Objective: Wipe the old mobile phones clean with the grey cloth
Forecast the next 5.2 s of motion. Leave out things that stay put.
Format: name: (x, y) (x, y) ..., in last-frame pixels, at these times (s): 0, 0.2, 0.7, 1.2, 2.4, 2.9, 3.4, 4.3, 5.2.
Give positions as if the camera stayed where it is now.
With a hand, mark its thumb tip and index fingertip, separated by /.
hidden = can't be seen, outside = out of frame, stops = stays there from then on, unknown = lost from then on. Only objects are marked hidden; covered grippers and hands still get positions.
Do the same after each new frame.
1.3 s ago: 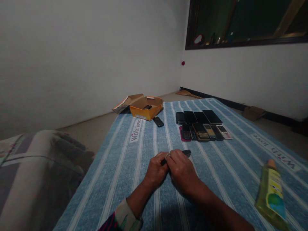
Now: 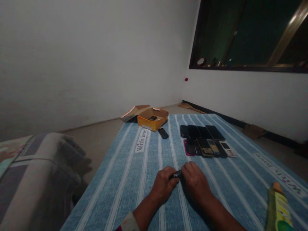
right hand: (185, 172)/(181, 175) (186, 172)/(180, 174) (191, 169)/(184, 168) (189, 171)/(182, 168) (186, 176)/(178, 170) (193, 170)/(185, 166) (193, 169)/(185, 165) (186, 171)/(180, 173) (181, 177)/(173, 173)

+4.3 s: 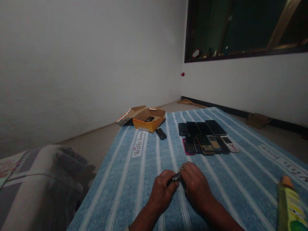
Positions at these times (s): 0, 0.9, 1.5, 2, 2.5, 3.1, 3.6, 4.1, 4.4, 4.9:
small grey cloth: hidden (174, 172) (176, 173) (177, 173) (185, 167) (184, 168) (186, 167) (184, 168) (174, 177) (175, 176)
right hand: (185, 175)/(179, 176) (179, 183)/(171, 178) (181, 181)/(173, 176) (184, 180)/(176, 176) (190, 174)/(182, 171) (188, 175)/(181, 173) (189, 173)/(182, 171) (187, 174)/(180, 175) (182, 184)/(172, 179) (181, 184)/(172, 178)

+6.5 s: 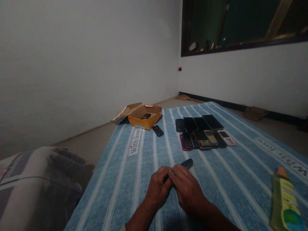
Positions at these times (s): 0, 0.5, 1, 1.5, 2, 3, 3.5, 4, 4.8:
small grey cloth: (171, 172) (171, 173) hidden hidden hidden hidden hidden hidden (177, 170)
right hand: (177, 181)/(167, 179) (179, 179)/(170, 175) (184, 170)/(179, 176) (183, 169)/(180, 176) (181, 172)/(176, 178) (177, 177)/(171, 179) (187, 167)/(181, 171) (187, 167)/(181, 171) (181, 175)/(175, 177)

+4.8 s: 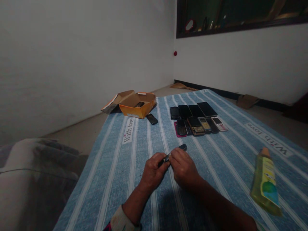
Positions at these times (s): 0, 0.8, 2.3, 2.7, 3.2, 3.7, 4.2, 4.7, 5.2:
dark blue keypad phone with silver trim: (172, 155) (173, 155) (171, 155) (175, 150) (180, 148) (182, 149) (181, 148) (180, 147) (175, 147)
small grey cloth: (170, 156) (169, 156) (175, 152) (183, 146) (186, 145) (189, 146) (184, 145) (185, 145) (188, 146)
left hand: (169, 162)/(170, 162) (169, 162)/(170, 162) (175, 154)/(176, 153) (180, 151)/(181, 149) (182, 151)/(185, 148) (183, 152)/(187, 150) (182, 151)/(186, 151) (182, 151)/(186, 149) (172, 145)/(174, 143)
right hand: (173, 160)/(167, 162) (174, 159)/(168, 160) (179, 158)/(168, 158) (185, 151)/(175, 149) (187, 150)/(180, 148) (188, 151)/(184, 147) (191, 151)/(182, 147) (187, 153)/(179, 151) (194, 147)/(184, 144)

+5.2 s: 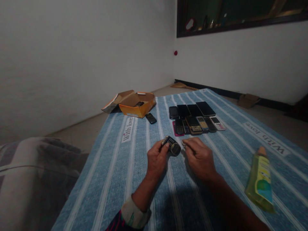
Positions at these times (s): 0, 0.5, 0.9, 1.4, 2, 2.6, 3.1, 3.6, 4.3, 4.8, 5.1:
dark blue keypad phone with silver trim: (172, 146) (168, 147) (165, 153) (163, 154) (161, 151) (161, 152) (159, 155) (159, 156) (159, 160) (160, 158) (159, 157)
small grey cloth: (184, 144) (178, 144) (168, 142) (165, 143) hidden hidden hidden (171, 149) (172, 149) (167, 147) hidden
left hand: (168, 144)/(170, 142) (163, 144)/(165, 144) (159, 148)/(161, 149) (160, 151)/(161, 151) (160, 152)/(161, 147) (161, 154)/(163, 149) (158, 158)/(160, 151) (154, 161)/(154, 156) (153, 164)/(153, 162) (157, 164)/(155, 160) (159, 160)/(158, 156)
right hand: (189, 146)/(180, 143) (182, 145)/(174, 144) (172, 142)/(164, 143) (169, 144)/(161, 144) (168, 144)/(160, 143) (171, 148)/(164, 151) (170, 153)/(161, 151) (174, 150)/(166, 149) (174, 149)/(167, 148) (171, 149)/(164, 148) (166, 152)/(158, 152)

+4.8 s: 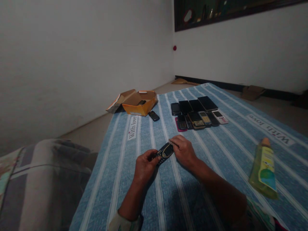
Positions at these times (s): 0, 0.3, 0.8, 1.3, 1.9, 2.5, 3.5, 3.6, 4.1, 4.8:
left hand: (161, 158)/(160, 155) (163, 155)/(162, 151) (163, 154)/(161, 151) (163, 155)/(162, 151) (161, 154)/(161, 152) (164, 158)/(162, 158) (168, 162)/(162, 161) stops

